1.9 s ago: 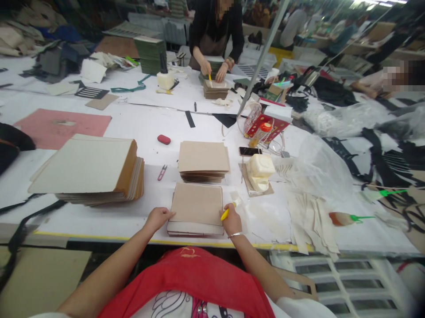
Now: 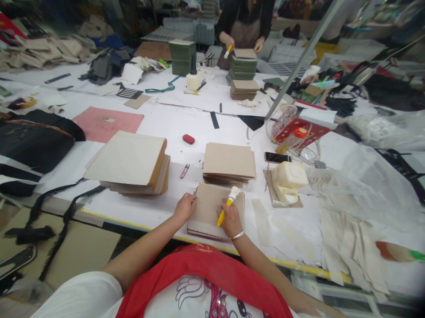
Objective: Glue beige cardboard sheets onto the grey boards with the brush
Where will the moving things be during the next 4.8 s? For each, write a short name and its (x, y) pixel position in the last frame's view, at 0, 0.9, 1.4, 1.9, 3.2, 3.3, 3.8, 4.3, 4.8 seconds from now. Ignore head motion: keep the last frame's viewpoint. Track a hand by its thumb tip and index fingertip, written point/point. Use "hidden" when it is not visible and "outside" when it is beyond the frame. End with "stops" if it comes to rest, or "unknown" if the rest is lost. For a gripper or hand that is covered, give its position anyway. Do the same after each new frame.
yellow-handled glue brush: (227, 206) (229, 207) (229, 207) (228, 207) (229, 206) (229, 206) (230, 205) (215, 190) (272, 212)
left hand: (194, 201)/(198, 198) (204, 207)/(207, 198) (197, 200)/(199, 195) (198, 199)/(199, 195) (198, 195)/(198, 198) (199, 195)/(198, 198) (201, 198)/(203, 198) (208, 219)/(206, 201) (207, 220)/(207, 205)
right hand: (220, 211)/(220, 206) (224, 212)/(222, 205) (224, 212)/(222, 207) (224, 212)/(222, 207) (223, 212)/(222, 207) (224, 212)/(222, 207) (222, 211)/(222, 206) (211, 186)/(210, 186) (268, 205)/(265, 205)

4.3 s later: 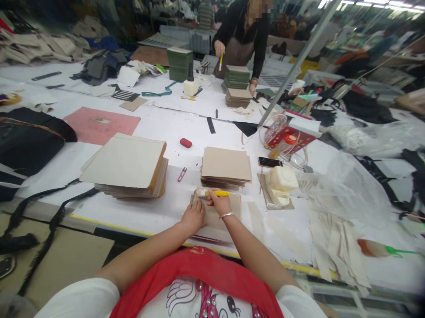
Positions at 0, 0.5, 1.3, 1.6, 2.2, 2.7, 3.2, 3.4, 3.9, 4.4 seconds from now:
yellow-handled glue brush: (214, 193) (268, 213) (259, 228) (272, 236) (278, 237) (263, 220) (248, 208) (244, 201) (241, 200) (248, 197)
cream fabric strip: (257, 223) (257, 223) (257, 223) (257, 223) (257, 222) (246, 214) (221, 201) (218, 195) stops
left hand: (207, 222)/(205, 205) (206, 223)/(206, 208) (208, 223)/(208, 211) (237, 225)/(246, 213) (255, 212)/(253, 214) (245, 210)/(240, 211) (204, 198)/(201, 202) (202, 193)/(199, 197) (201, 193)/(197, 196) (199, 193)/(196, 194)
right hand: (211, 189)/(209, 190) (264, 207)/(262, 208) (261, 231)/(257, 225) (266, 235)/(265, 229) (277, 240)/(273, 233) (255, 218)/(255, 217) (242, 206)/(245, 204) (237, 201)/(240, 198) (235, 199)/(239, 196) (238, 198)/(245, 194)

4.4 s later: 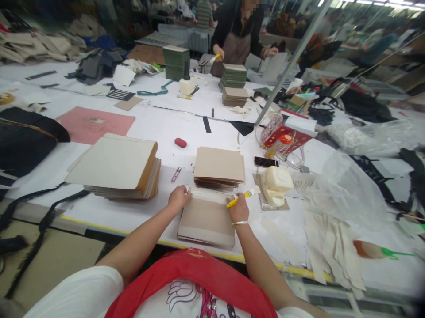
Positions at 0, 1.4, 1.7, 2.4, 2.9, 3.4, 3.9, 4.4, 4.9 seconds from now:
yellow-handled glue brush: (240, 198) (237, 222) (233, 209) (211, 197) (244, 227) (247, 240) (262, 224) (259, 200) (244, 193)
beige cardboard sheet: (220, 163) (220, 163) (220, 163) (220, 163) (220, 163) (220, 163) (220, 163) (220, 165) (179, 151)
grey board: (112, 160) (208, 217) (209, 221) stops
left hand: (190, 194)/(187, 194) (204, 246)/(209, 236) (205, 242)/(210, 236) (204, 242)/(209, 235) (204, 241)/(211, 235) (205, 241)/(211, 235) (215, 217)/(217, 206) (206, 180)/(208, 173) (193, 177)/(187, 174)
right hand: (230, 198)/(237, 195) (231, 223)/(233, 219) (234, 205)/(228, 200) (211, 194)/(210, 195) (243, 225)/(239, 228) (242, 243)/(241, 238) (258, 229)/(255, 220) (254, 201)/(254, 197) (235, 193)/(237, 189)

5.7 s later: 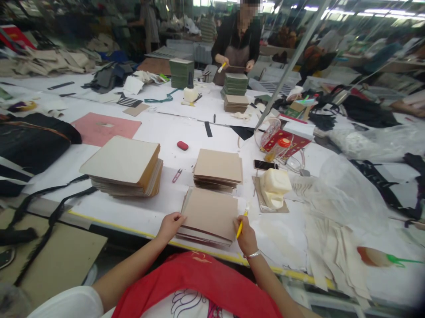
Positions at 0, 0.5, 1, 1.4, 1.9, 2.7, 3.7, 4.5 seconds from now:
yellow-handled glue brush: (242, 223) (238, 218) (239, 217) (238, 218) (235, 216) (212, 193) (237, 238) (255, 211)
cream fabric strip: (278, 238) (278, 238) (278, 238) (278, 238) (278, 238) (278, 238) (278, 238) (219, 214)
left hand: (185, 217)/(182, 223) (183, 215)/(179, 221) (186, 216)/(179, 221) (186, 216)/(179, 221) (185, 216)/(179, 219) (189, 219)/(195, 215) (188, 221)/(196, 215) (214, 223)/(213, 223)
right hand: (236, 222)/(237, 221) (230, 217)/(233, 217) (231, 217)/(234, 216) (231, 217)/(234, 215) (229, 216)/(233, 214) (214, 187)/(208, 191) (233, 243)/(232, 239) (240, 213)/(246, 210)

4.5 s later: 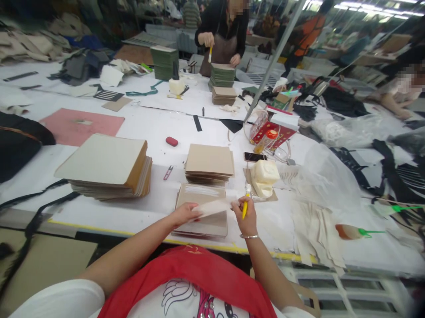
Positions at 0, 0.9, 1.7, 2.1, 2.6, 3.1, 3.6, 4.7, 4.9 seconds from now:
yellow-handled glue brush: (246, 201) (225, 194) (233, 194) (228, 196) (229, 201) (229, 201) (227, 187) stops
cream fabric strip: (212, 208) (202, 189) (203, 190) (195, 189) (196, 189) (197, 189) (205, 188) stops
left hand: (208, 217)/(206, 217) (184, 188)/(181, 193) (172, 193)/(169, 197) (210, 202)/(213, 201) (217, 195)/(217, 194) unknown
right hand: (232, 205)/(238, 202) (219, 194)/(222, 191) (225, 195)/(230, 191) (224, 197)/(224, 194) (226, 206)/(225, 199) (225, 204)/(225, 199) (218, 187)/(224, 186) (220, 190)/(223, 188) (221, 191)/(224, 187)

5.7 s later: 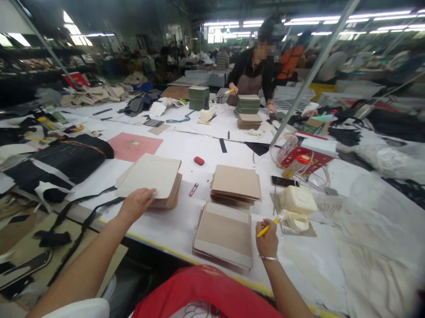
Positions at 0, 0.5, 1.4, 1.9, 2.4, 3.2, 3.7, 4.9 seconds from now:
yellow-handled glue brush: (268, 227) (285, 240) (251, 240) (254, 237) (258, 242) (228, 224) (224, 208) (298, 269)
grey board: (149, 176) (216, 229) (217, 239) (219, 239) (221, 236) (221, 232) stops
grey board: hidden (212, 185) (231, 196) (231, 183) (147, 172) stops
left hand: (153, 198)/(156, 191) (229, 263)/(232, 260) (209, 188)/(207, 190) (212, 183)/(206, 185) (151, 204)/(148, 211) (222, 260)/(227, 253) (222, 257)/(227, 253) (230, 252)/(233, 247)
right hand: (258, 223)/(263, 219) (279, 235)/(278, 229) (243, 241)/(245, 234) (243, 242)/(245, 234) (249, 242)/(251, 240) (224, 221)/(222, 223) (222, 204)/(221, 207) (294, 264)/(288, 250)

